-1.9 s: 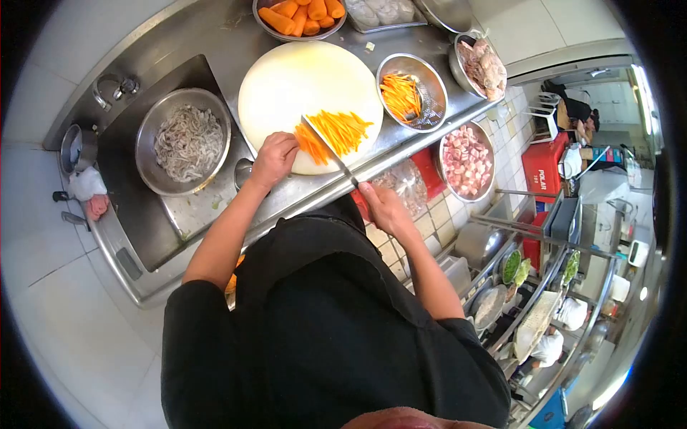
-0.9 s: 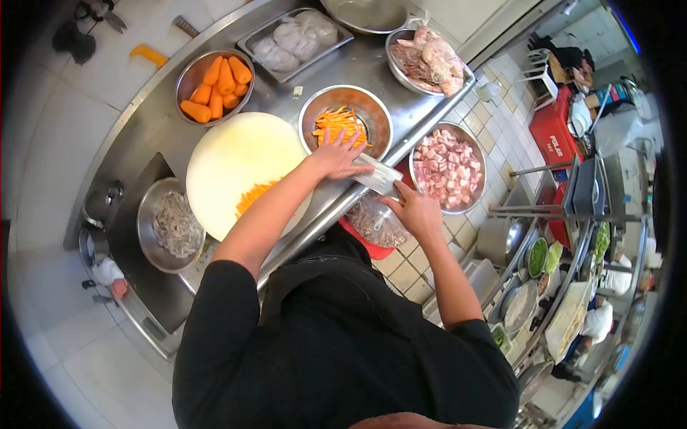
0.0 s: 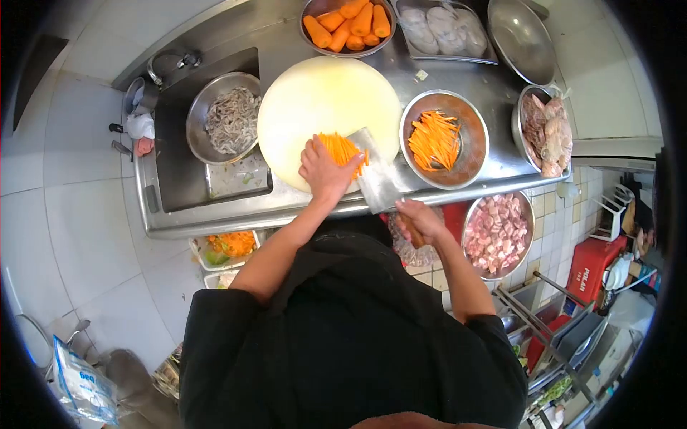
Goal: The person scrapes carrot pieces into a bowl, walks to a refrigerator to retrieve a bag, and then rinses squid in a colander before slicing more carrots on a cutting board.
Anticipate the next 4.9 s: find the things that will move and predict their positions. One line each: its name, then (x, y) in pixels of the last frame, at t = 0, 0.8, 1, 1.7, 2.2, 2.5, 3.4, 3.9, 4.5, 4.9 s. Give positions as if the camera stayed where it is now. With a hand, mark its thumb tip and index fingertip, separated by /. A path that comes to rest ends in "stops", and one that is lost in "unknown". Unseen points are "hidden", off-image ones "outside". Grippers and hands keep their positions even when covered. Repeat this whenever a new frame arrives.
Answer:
steel cleaver with wooden handle: (376, 180) (448, 198) (479, 187) (365, 185) (407, 191) (450, 185) (391, 168) (393, 167) (402, 167) (456, 198)
bunch of julienned carrot strips: (342, 151) (446, 135) (443, 143) hidden hidden hidden hidden hidden hidden hidden
large peeled carrot piece: (317, 31) (317, 31) (317, 31) (317, 31) (317, 31) (317, 31) (317, 31) (322, 70) (330, 134) (321, 121)
left hand: (359, 157)/(313, 138) (451, 149)/(436, 114) (452, 149)/(443, 124) (347, 178)/(319, 156) (411, 163)/(394, 129) (350, 152)/(352, 137) (286, 114)/(271, 92) (315, 36)/(329, 33) (318, 130)/(337, 123) (402, 145)/(412, 135)
right hand: (397, 201)/(401, 213) (447, 219)/(446, 221) (463, 222)/(464, 224) (386, 225)/(390, 224) (409, 227)/(411, 221) (438, 234)/(439, 226) (392, 219)/(399, 214) (397, 215)/(405, 206) (403, 206)/(411, 208) (443, 233)/(447, 233)

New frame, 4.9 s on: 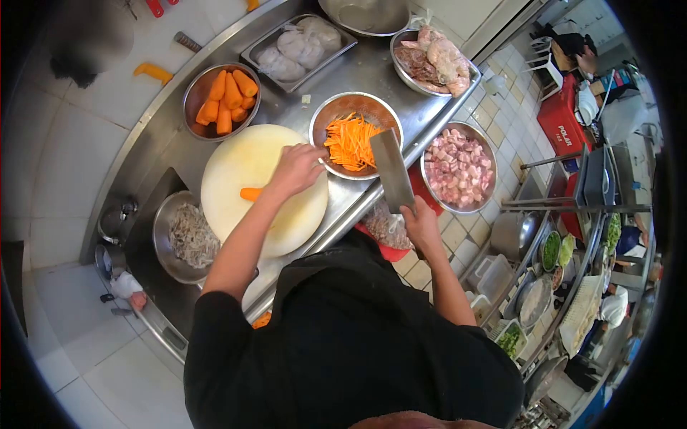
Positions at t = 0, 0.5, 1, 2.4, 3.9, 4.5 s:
steel cleaver with wooden handle: (393, 174) (420, 187) (356, 191) (307, 212) (299, 216) (288, 213)
large peeled carrot piece: (252, 194) (252, 194) (266, 197) (281, 215) stops
left hand: (322, 169)/(324, 155) (357, 125)/(358, 111) (253, 194)/(253, 175) (285, 222)/(277, 210) stops
right hand: (403, 208)/(407, 204) (425, 221)/(427, 216) (381, 219)/(387, 216) (341, 230)/(347, 226) (342, 236)/(344, 232) (331, 230)/(332, 229)

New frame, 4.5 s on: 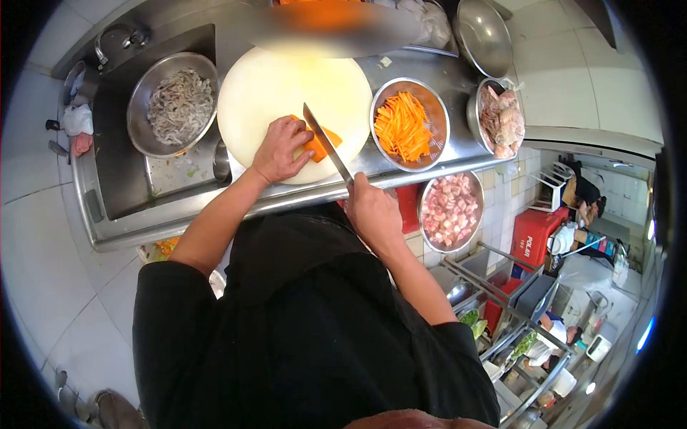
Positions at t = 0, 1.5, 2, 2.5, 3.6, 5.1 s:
steel cleaver with wooden handle: (328, 147) (326, 142) (330, 155) (318, 140) (354, 100) hidden
left hand: (310, 153)/(311, 136) (308, 150)/(309, 136) (309, 150)/(310, 135) (309, 150)/(310, 135) (326, 127)/(326, 124) (332, 273)/(327, 266)
right hand: (360, 192)/(361, 191) (348, 181)/(352, 181) (356, 202)/(363, 203) (340, 184)/(345, 180) (376, 139)/(381, 128) (391, 320)/(390, 315)

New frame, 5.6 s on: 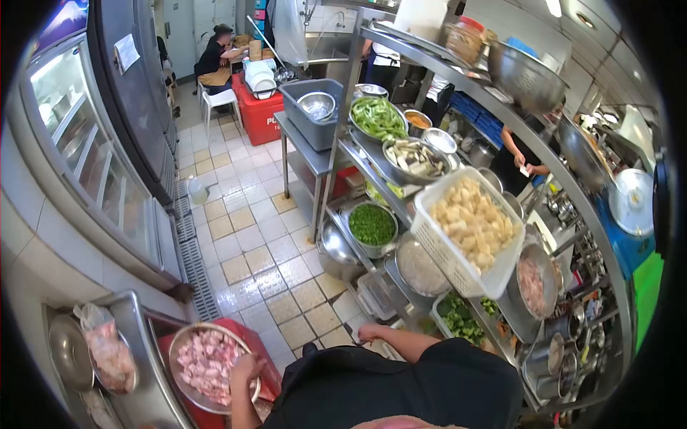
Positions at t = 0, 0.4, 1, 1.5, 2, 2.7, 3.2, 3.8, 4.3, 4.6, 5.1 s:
grey freezer door with paper sheets: (136, 102) (136, 102) (136, 102) (136, 102) (136, 102) (115, 97) (116, 103) (128, 100) (141, 135) (151, 159) (148, 166)
left hand: (265, 362)/(260, 360) (246, 277)/(242, 275) (209, 255)/(210, 264) (177, 163)/(177, 168) (202, 170)/(205, 174) (183, 122)/(183, 125) (225, 119)/(227, 122) (189, 89)/(183, 93) (199, 105)/(200, 109) (208, 115)/(210, 118) (210, 115)/(214, 119)
right hand: (364, 341)/(365, 338) (340, 279)/(341, 279) (256, 181)/(261, 183) (234, 123)/(235, 126) (170, 78)/(168, 84) (144, 70)/(139, 78) (142, 72)/(138, 80) (148, 74)/(149, 76) (109, 101)/(106, 103) (99, 110)/(94, 109) (91, 115)/(87, 114)

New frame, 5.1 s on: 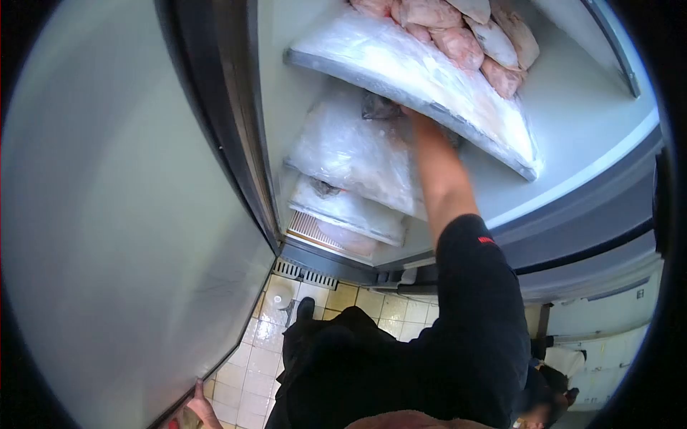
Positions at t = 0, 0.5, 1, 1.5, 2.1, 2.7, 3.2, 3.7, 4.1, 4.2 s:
grey freezer door with paper sheets: (129, 225) (140, 264) (146, 263) (136, 239) (130, 229) (124, 225) (133, 237) (135, 241) stops
knotted clear plastic bag of frozen squid: (434, 128) (437, 136) hidden hidden (430, 160) (412, 159) (428, 159) (428, 162) (426, 155) (426, 156)
right hand: (406, 96)/(414, 83) (428, 96)/(435, 84) unknown

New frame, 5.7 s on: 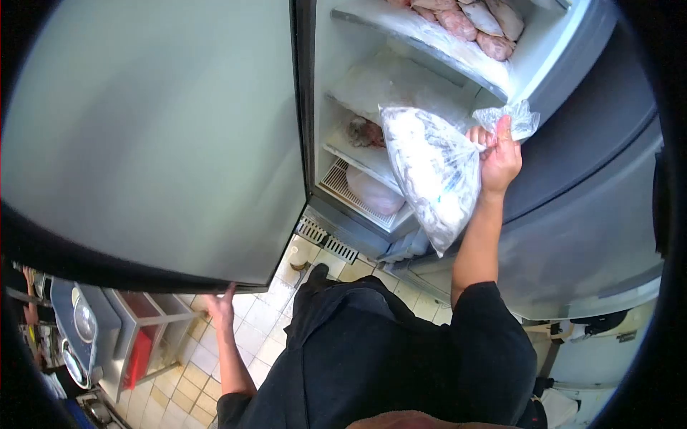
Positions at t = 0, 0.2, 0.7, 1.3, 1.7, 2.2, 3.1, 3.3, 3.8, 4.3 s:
grey freezer door with paper sheets: (172, 150) (176, 155) (405, 105) (405, 105) (405, 105) (405, 105) hidden hidden hidden hidden
knotted clear plastic bag of frozen squid: (435, 174) (440, 234) (415, 291) (371, 313) (300, 303) (222, 195) hidden hidden (128, 141) hidden
left hand: (232, 287)/(213, 275) (264, 304)/(236, 289) (300, 322)/(297, 304) (231, 367)/(228, 370) (186, 305)/(187, 304) (147, 263)/(148, 265) (109, 209)/(110, 213) (103, 205)/(103, 210) (94, 161)/(95, 164) (92, 144)/(93, 147)
right hand: (509, 120)/(495, 136) (495, 189)/(491, 191) (454, 266)/(448, 281) (397, 304)/(387, 316) (321, 290)/(314, 298) (229, 180)/(229, 190) (164, 138)/(164, 145) (150, 125)/(150, 133) (135, 119)/(133, 127) (122, 144)/(122, 152)

